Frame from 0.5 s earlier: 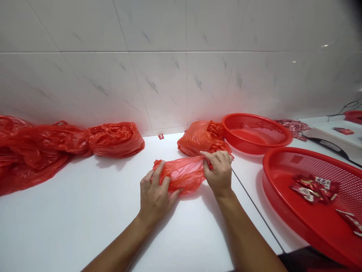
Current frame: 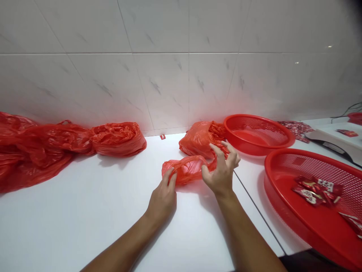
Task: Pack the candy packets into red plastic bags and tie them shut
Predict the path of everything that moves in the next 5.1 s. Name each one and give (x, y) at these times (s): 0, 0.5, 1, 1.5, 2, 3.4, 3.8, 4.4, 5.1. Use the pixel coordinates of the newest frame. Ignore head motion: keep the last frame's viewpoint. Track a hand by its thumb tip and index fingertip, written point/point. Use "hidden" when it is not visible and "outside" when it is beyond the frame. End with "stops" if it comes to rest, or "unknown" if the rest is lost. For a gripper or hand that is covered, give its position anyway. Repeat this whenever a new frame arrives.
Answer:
small red plastic bag: (188, 169) (178, 171) (179, 168) (178, 165) (176, 165) (181, 184) (180, 172) (182, 190) (179, 189)
left hand: (171, 189)/(178, 173) (170, 188)/(169, 173) (167, 186)/(167, 169) (148, 175)/(150, 160) (150, 176)/(150, 160) (175, 202)/(178, 175) (183, 195)/(182, 177) (171, 207)/(176, 183) (169, 204)/(174, 178)
right hand: (208, 162)/(210, 149) (179, 182)/(175, 182) (195, 167)/(196, 162) (203, 161)/(202, 161) (189, 181)/(184, 169) (200, 160)/(203, 151) (178, 183)/(173, 175) (194, 206)/(186, 170) (171, 188)/(177, 171)

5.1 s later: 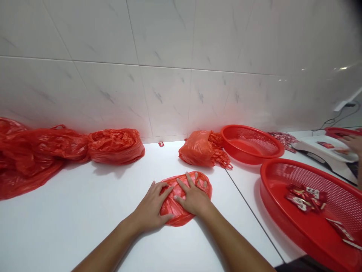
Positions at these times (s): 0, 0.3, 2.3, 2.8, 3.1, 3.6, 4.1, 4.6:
small red plastic bag: (181, 198) (182, 195) (186, 191) (186, 191) (186, 191) (182, 197) (180, 200) (181, 196)
bunch of red candy packets: (305, 199) (305, 199) hidden hidden (309, 177) (209, 175) (196, 182) (192, 180)
left hand: (170, 213)/(176, 187) (171, 207)/(176, 187) (171, 202)/(176, 185) (171, 203)/(176, 185) (171, 204)/(177, 186) (164, 213)/(175, 190) (163, 213)/(174, 186) (170, 204)/(176, 190)

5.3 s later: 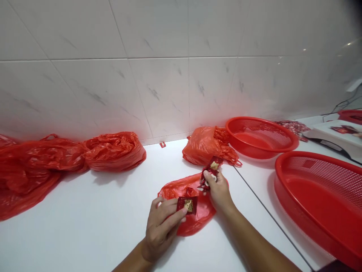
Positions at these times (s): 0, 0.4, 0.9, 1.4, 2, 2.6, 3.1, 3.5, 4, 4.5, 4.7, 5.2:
bunch of red candy packets: (207, 179) (206, 182) (194, 189) (203, 185) (195, 192) (191, 193) (191, 197) (191, 197) (189, 199) (187, 195) stops
left hand: (179, 216)/(187, 211) (184, 207)/(185, 207) (177, 209)/(182, 211) (177, 205)/(183, 196) (178, 206)/(181, 209) (176, 198)/(178, 192) (175, 197)/(175, 190) (169, 201)/(175, 190) (170, 200)/(173, 184) (166, 192)/(167, 181) (161, 189)/(160, 184) (142, 184)/(143, 195)
right hand: (204, 171)/(205, 173) (204, 173)/(205, 174) (191, 183)/(194, 184) (202, 174)/(204, 176) (193, 182)/(195, 184) (196, 186)/(194, 184) (202, 186)/(195, 182) (208, 180)/(202, 175) (201, 198)/(194, 197) (208, 180)/(204, 174) (209, 179)/(218, 167) (212, 177)/(223, 186)

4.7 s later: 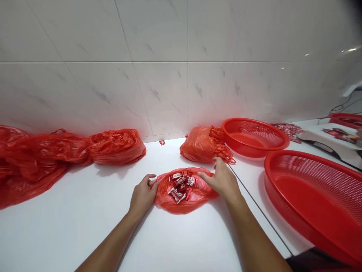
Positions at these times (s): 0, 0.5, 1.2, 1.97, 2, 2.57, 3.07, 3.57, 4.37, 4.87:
small red plastic bag: (183, 190) (178, 188) (169, 191) (179, 202) (180, 202) (177, 204) (181, 211) (182, 218) (181, 217) (177, 221)
left hand: (158, 181)/(157, 177) (141, 174)/(142, 184) (137, 198)/(143, 165) (175, 197)/(175, 181) (175, 199)/(176, 182) (158, 194)/(171, 184) (173, 199)/(176, 185) (179, 206)/(186, 190) (168, 189)/(174, 189) (180, 213)/(180, 203)
right hand: (202, 172)/(211, 162) (205, 171)/(214, 179) (210, 174)/(210, 146) (189, 174)/(190, 159) (190, 173)/(193, 158) (199, 166)/(188, 162) (180, 179)/(179, 183) unknown

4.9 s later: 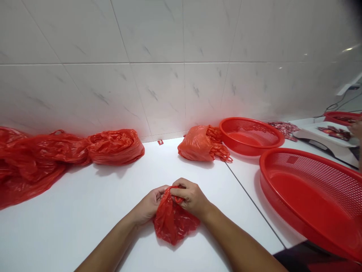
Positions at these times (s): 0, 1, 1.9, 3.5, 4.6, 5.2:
small red plastic bag: (174, 218) (169, 176) (172, 194) hidden hidden hidden
left hand: (177, 210)/(177, 200) (140, 176)/(141, 177) (176, 207)/(173, 176) unknown
right hand: (173, 197)/(168, 200) (202, 160)/(202, 174) (173, 193)/(169, 195) (195, 171)/(186, 182) (195, 167)/(188, 176) (194, 165)/(188, 173)

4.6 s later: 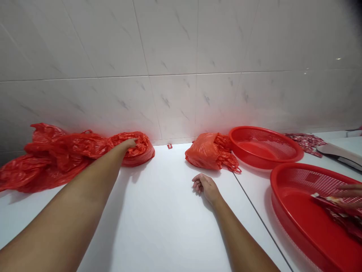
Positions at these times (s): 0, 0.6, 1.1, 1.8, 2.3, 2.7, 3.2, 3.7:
small red plastic bag: hidden hidden (115, 93) (197, 218) (185, 174) (177, 181) (184, 174) (182, 180)
right hand: (200, 173)/(193, 181) (200, 170)/(194, 178) (200, 170)/(194, 178) (196, 175)/(197, 168) (212, 168)/(213, 170) (197, 176)/(200, 189) (220, 166)/(210, 160) (202, 175)/(202, 164)

